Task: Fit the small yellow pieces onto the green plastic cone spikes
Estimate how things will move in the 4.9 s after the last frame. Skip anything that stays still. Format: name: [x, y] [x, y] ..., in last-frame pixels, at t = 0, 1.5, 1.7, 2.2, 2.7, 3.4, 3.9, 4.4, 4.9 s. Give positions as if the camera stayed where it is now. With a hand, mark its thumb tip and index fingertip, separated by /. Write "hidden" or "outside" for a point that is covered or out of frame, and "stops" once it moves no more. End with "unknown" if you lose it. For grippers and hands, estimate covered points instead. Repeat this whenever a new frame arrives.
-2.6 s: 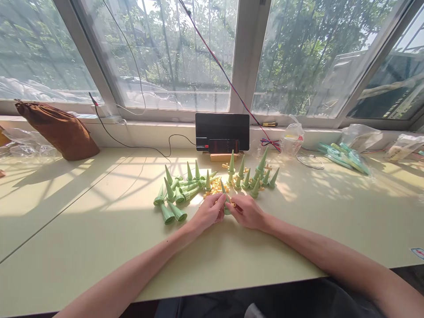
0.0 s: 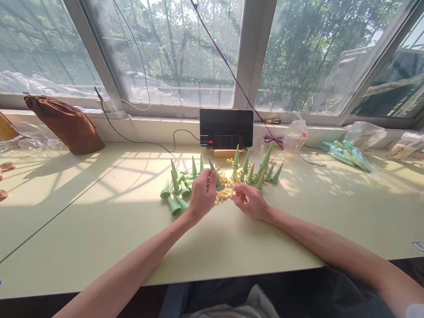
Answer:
green plastic cone spike: [215, 175] [225, 184] [224, 185] [223, 184] [222, 182] [214, 176] [216, 176] [220, 179] [222, 182]
left hand: [216, 173]/[212, 185] [228, 185]/[227, 188] [226, 185]/[227, 188] [225, 184]/[227, 187] [225, 183]/[225, 186] [219, 179]/[217, 180] [220, 180]/[219, 180] [224, 183]/[223, 183] [227, 184]/[225, 184]
right hand: [234, 197]/[234, 194] [235, 192]/[233, 192] [235, 192]/[234, 192] [234, 191]/[234, 192] [234, 189]/[234, 189] [235, 187]/[234, 187] [235, 188]/[234, 187] [236, 188]/[234, 189] [233, 192]/[232, 190]

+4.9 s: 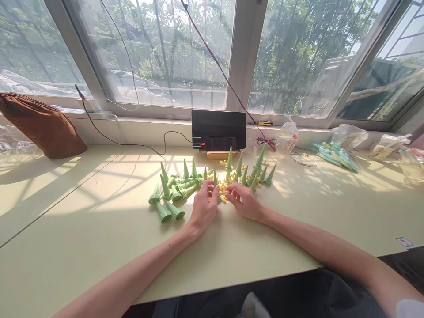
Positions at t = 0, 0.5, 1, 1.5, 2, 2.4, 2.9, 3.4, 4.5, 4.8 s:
left hand: [221, 187]/[218, 187] [225, 191]/[223, 187] [224, 196]/[223, 188] stops
right hand: [227, 196]/[226, 194] [228, 194]/[227, 193] [227, 194]/[227, 194] [228, 194]/[227, 193] [227, 194]/[226, 194] [228, 194]/[227, 198] [227, 194]/[227, 197] [227, 195]/[227, 198] [226, 195]/[235, 206] [224, 198]/[235, 204]

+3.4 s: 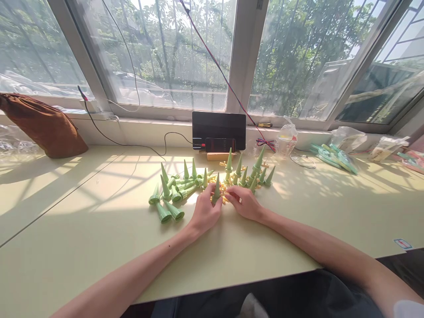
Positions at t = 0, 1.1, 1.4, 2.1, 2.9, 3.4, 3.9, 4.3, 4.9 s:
right hand: [227, 195]/[226, 199] [226, 196]/[235, 207] [224, 199]/[235, 205] [225, 197]/[232, 205] [226, 196]/[234, 206] [226, 196]/[233, 206] [226, 197]/[228, 200] stops

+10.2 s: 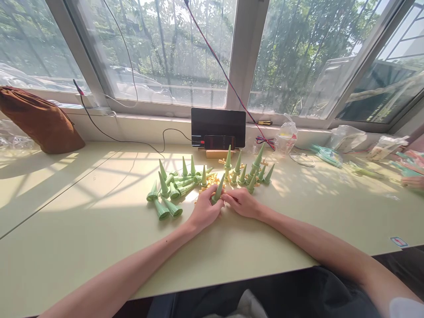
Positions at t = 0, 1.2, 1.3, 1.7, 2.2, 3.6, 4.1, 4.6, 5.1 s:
green plastic cone spike: [218, 191] [218, 191] [218, 191] [220, 189] [220, 189] [234, 183] [234, 185] [234, 184] [235, 179]
left hand: [224, 200]/[226, 197] [221, 199]/[225, 195] [221, 198]/[223, 196] [220, 195]/[221, 196] [220, 195]/[221, 195] [223, 198]/[227, 191] [223, 198]/[228, 197] [213, 188]/[215, 181] [215, 190]/[212, 177]
right hand: [224, 196]/[228, 207] [224, 195]/[235, 205] [224, 195]/[236, 204] [225, 192]/[235, 204] [225, 192]/[232, 205] [238, 181]/[239, 185] [235, 181]/[235, 181] [236, 180]/[236, 178] [234, 186]/[231, 182]

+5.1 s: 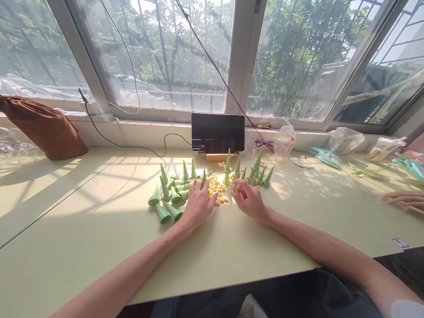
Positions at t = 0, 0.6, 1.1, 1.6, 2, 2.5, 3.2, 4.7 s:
green plastic cone spike: [204, 178] [207, 175] [220, 184] [221, 185] [221, 187] [220, 187] [220, 187] [226, 193]
left hand: [216, 193]/[212, 181] [217, 190]/[216, 175] [224, 196]/[229, 187] [225, 196]/[228, 186] [225, 197]/[227, 185] [225, 198]/[226, 185] [225, 198]/[226, 185] [229, 204]/[232, 192]
right hand: [234, 189]/[232, 185] [225, 202]/[220, 200] [225, 200]/[221, 191] [226, 201]/[225, 202] [226, 200]/[227, 203] [225, 200]/[228, 203] [226, 199]/[224, 198] [234, 202]/[230, 204]

